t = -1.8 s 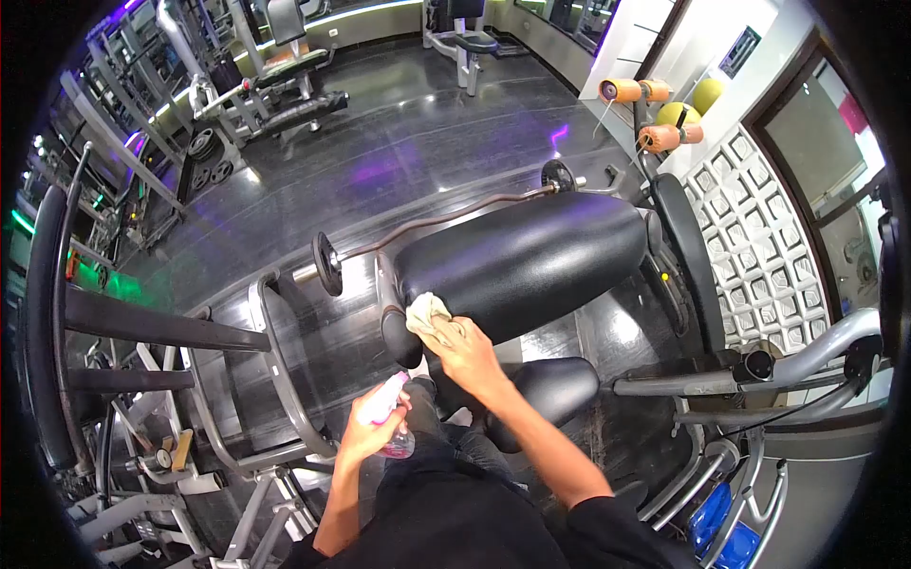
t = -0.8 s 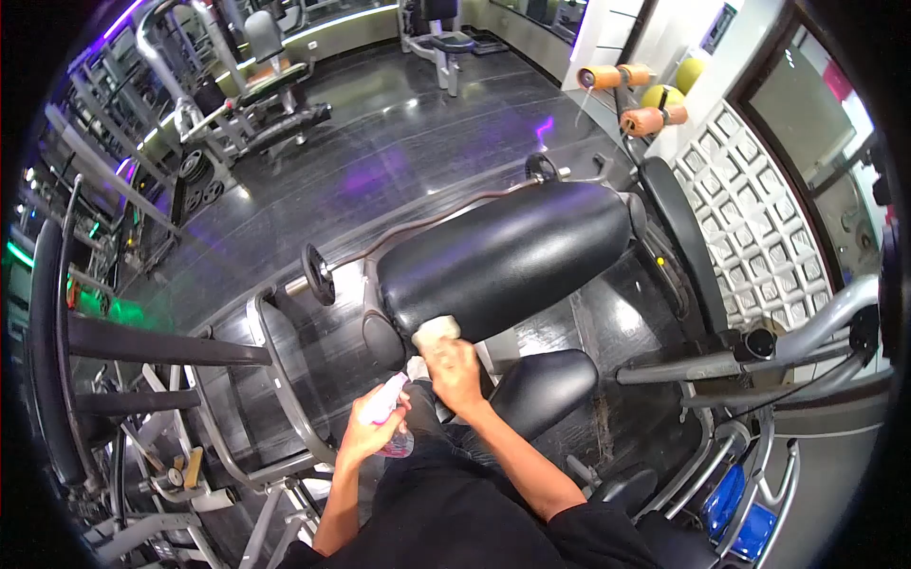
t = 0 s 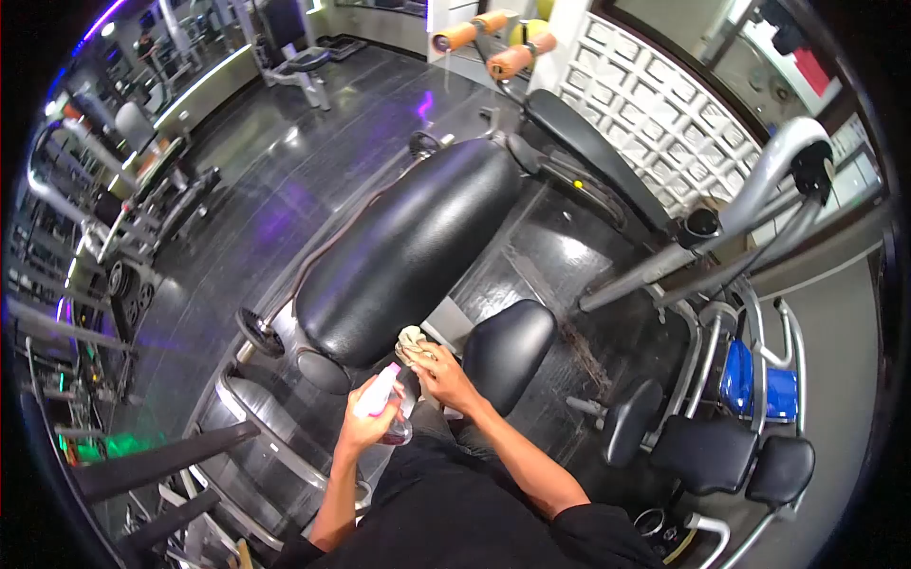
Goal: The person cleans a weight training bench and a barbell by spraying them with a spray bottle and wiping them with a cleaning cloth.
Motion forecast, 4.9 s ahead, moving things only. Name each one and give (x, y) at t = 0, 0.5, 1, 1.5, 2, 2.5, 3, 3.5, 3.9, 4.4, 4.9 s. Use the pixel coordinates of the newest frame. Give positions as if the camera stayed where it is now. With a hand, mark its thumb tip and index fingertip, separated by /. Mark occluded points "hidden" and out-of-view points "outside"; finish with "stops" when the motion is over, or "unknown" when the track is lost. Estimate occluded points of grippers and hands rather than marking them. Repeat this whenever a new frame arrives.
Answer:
clear spray bottle with pink and white nozzle: (387, 411) (395, 393) (473, 383) (598, 398) (639, 384) (630, 282) (602, 216) (588, 159) (557, 129) (512, 108) (536, 128)
beige cleaning cloth: (413, 343) (438, 278) (517, 395) (644, 448) (659, 425) (664, 307) (648, 214) (626, 167) (577, 123) (493, 88) (478, 107)
left hand: (397, 402)/(401, 392) (409, 387)/(415, 367) (491, 380)/(497, 369) (607, 401)/(619, 384) (650, 383)/(654, 373) (634, 272)/(633, 264) (601, 204)/(598, 197) (589, 152)/(586, 149) (554, 121)/(549, 117) (506, 103)/(502, 101) (525, 133)/(521, 138)
right hand: (415, 368)/(405, 350) (422, 310)/(426, 280) (524, 386)/(531, 369) (663, 450)/(650, 432) (679, 431)/(669, 415) (683, 302)/(663, 295) (660, 212)/(646, 210) (639, 158)/(622, 160) (585, 115)/(573, 116) (496, 69)/(479, 81) (461, 90)/(462, 107)

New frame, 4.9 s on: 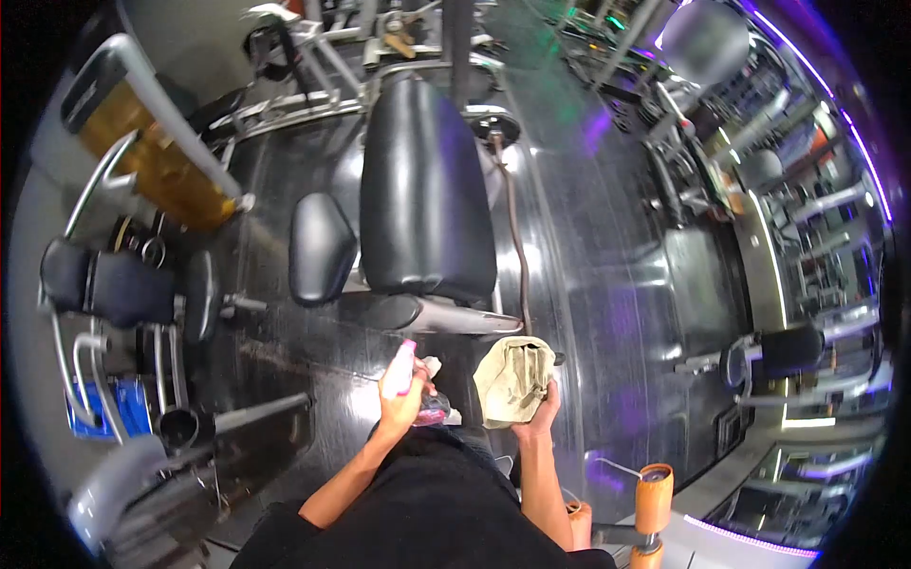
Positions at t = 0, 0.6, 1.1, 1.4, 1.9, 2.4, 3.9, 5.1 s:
clear spray bottle with pink and white nozzle: (419, 393) (394, 375) (389, 365) (375, 377) (378, 397) (382, 413) (403, 418) (417, 413)
beige cleaning cloth: (512, 380) (492, 344) (432, 294) (402, 300) (396, 304) (407, 301) (479, 317) (476, 339)
left hand: (423, 371)/(420, 358) (396, 352)/(395, 342) (398, 349)/(397, 323) (381, 360)/(374, 335) (381, 379)/(381, 371) (386, 398)/(385, 389) (406, 406)/(404, 393) (418, 405)/(420, 397)
right hand: (550, 378)/(526, 360) (527, 328)/(502, 310) (424, 310)/(436, 276) (385, 315)/(368, 299) (385, 329)/(363, 318) (415, 321)/(389, 308) (468, 330)/(479, 309) (475, 342)/(483, 335)

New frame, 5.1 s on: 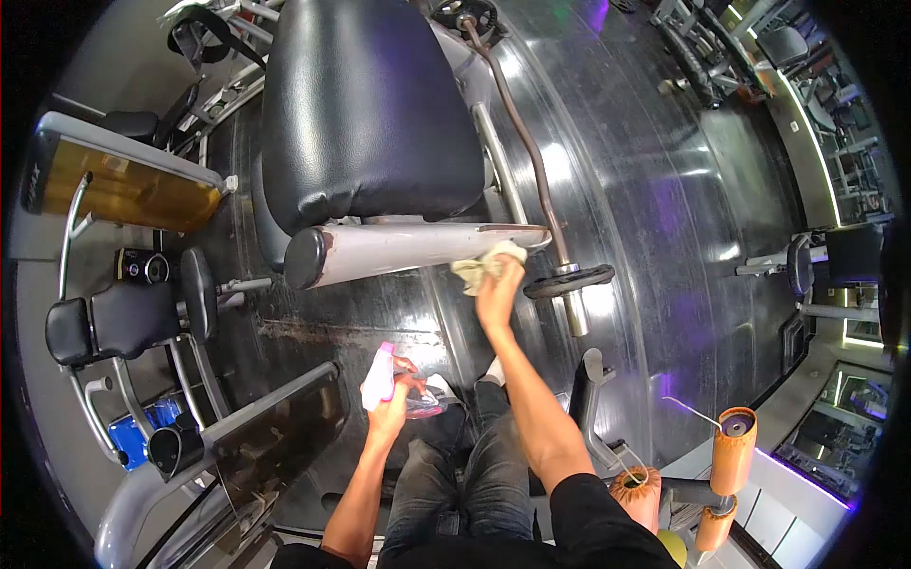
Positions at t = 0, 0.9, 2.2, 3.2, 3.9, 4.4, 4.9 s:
clear spray bottle with pink and white nozzle: (404, 390) (397, 398) (417, 407) (371, 442) (384, 399) (456, 398) (507, 401)
beige cleaning cloth: (488, 265) (461, 252) (512, 255) (433, 330) (345, 363) (324, 290) (372, 283)
left hand: (405, 377)/(405, 365) (400, 384)/(398, 373) (422, 399)/(421, 387) (375, 431)/(362, 405) (401, 410)/(362, 357) (324, 294)/(320, 278) (341, 280)/(351, 270)
right hand: (486, 269)/(497, 257) (450, 262)/(461, 247) (511, 255)/(525, 234) (454, 329)/(452, 298) (369, 421)/(370, 370) (448, 406)/(489, 345) (503, 411)/(541, 356)

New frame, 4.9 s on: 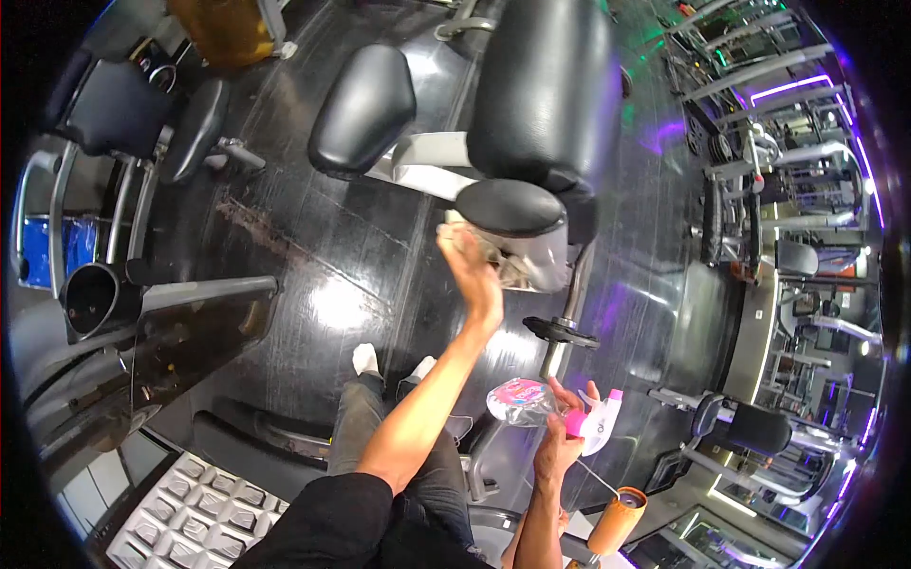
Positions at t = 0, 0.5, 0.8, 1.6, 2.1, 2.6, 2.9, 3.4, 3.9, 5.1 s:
clear spray bottle with pink and white nozzle: (549, 408) (560, 413) (568, 412) (583, 412) (579, 414) (578, 409) (576, 409) (590, 418) (578, 427) (574, 440)
beige cleaning cloth: (487, 253) (494, 269) (500, 264) (489, 261) (537, 282) (476, 252) (549, 246) (544, 275) (534, 273) (543, 231)
left hand: (463, 232)/(465, 227) (460, 239)/(462, 230) (496, 263)/(478, 253) (471, 246)/(462, 232) (509, 266)/(521, 262) (477, 250)/(451, 239) (549, 265)/(569, 261) (524, 295)/(530, 290) (518, 296)/(527, 289) (520, 268)/(533, 259)
right hand: (547, 416)/(590, 384) (558, 419)/(593, 392) (564, 418)/(598, 392) (581, 416)/(609, 394) (578, 418)/(603, 396) (573, 415)/(605, 390) (571, 414)/(597, 392) (582, 418)/(607, 402) (570, 429)/(594, 418) (569, 441)/(600, 422)

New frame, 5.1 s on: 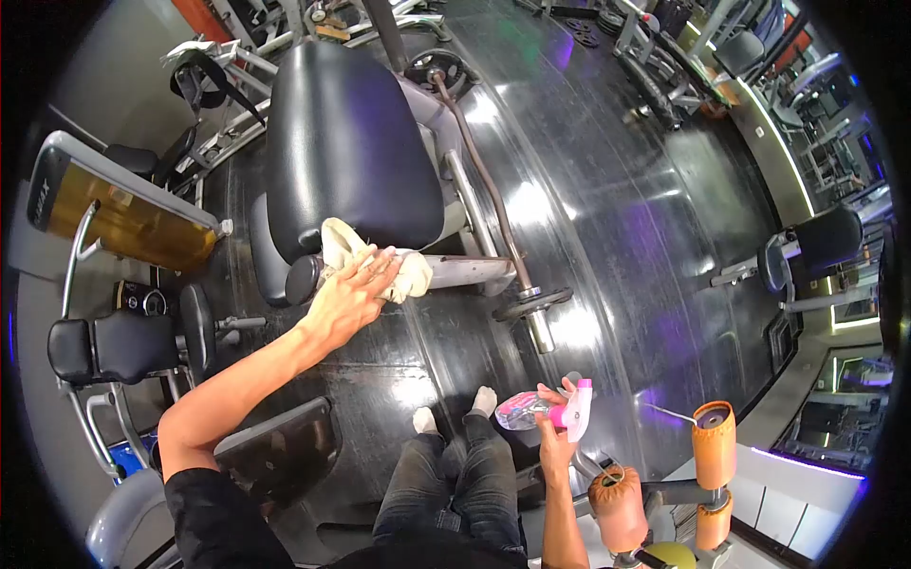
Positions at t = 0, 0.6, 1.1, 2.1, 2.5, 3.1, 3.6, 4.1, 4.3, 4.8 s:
clear spray bottle with pink and white nozzle: (544, 411) (590, 392) (572, 339) (519, 201) (506, 151) (498, 140) (509, 187) (586, 175) (567, 128) (477, 81)
beige cleaning cloth: (373, 265) (408, 247) (373, 273) (326, 150) (316, 172) (363, 195) (433, 227) (523, 161) (511, 136) (430, 61)
left hand: (374, 304)/(384, 289) (414, 287)/(420, 270) (359, 310)/(374, 290) (321, 175)/(336, 139) (326, 199)/(321, 160) (360, 200)/(330, 198) (541, 206)/(438, 214) (588, 153)/(531, 152) (582, 120)/(529, 111) (472, 72)/(441, 74)
right hand: (537, 414)/(566, 379) (584, 395)/(612, 360) (564, 343)/(562, 326) (508, 206)/(508, 180) (498, 161)/(484, 135) (496, 153)/(463, 134) (529, 216)/(474, 184) (581, 141)/(514, 130) (526, 123)/(499, 147) (415, 44)/(409, 64)

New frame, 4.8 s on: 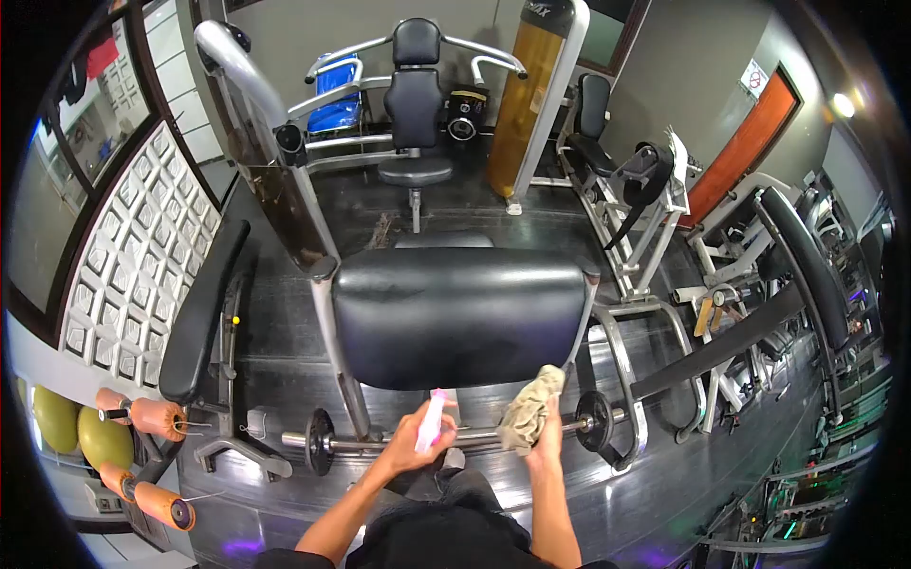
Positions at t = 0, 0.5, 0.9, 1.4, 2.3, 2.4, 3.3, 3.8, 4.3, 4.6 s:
clear spray bottle with pink and white nozzle: (436, 434) (502, 361) (478, 374) (420, 418) (451, 410) (446, 412) (440, 415) (446, 423) (408, 453) (401, 463)
beige cleaning cloth: (531, 408) (586, 333) (495, 297) (544, 290) (552, 292) (535, 292) (428, 294) (554, 265) (353, 283) (362, 312)
left hand: (453, 434)/(453, 404) (521, 346)/(512, 341) (491, 361)/(485, 351) (436, 411)/(429, 398) (464, 404)/(457, 392) (459, 406)/(452, 393) (452, 408)/(442, 395) (457, 417)/(449, 404) (418, 442)/(408, 434) (411, 453)/(399, 443)
right hand: (554, 396)/(535, 388) (601, 323)/(603, 316) (491, 316)/(490, 304) (536, 315)/(541, 287) (529, 310)/(543, 284) (515, 313)/(521, 288) (437, 312)/(416, 299) (560, 279)/(550, 260) (350, 298)/(324, 283) (365, 340)/(343, 334)

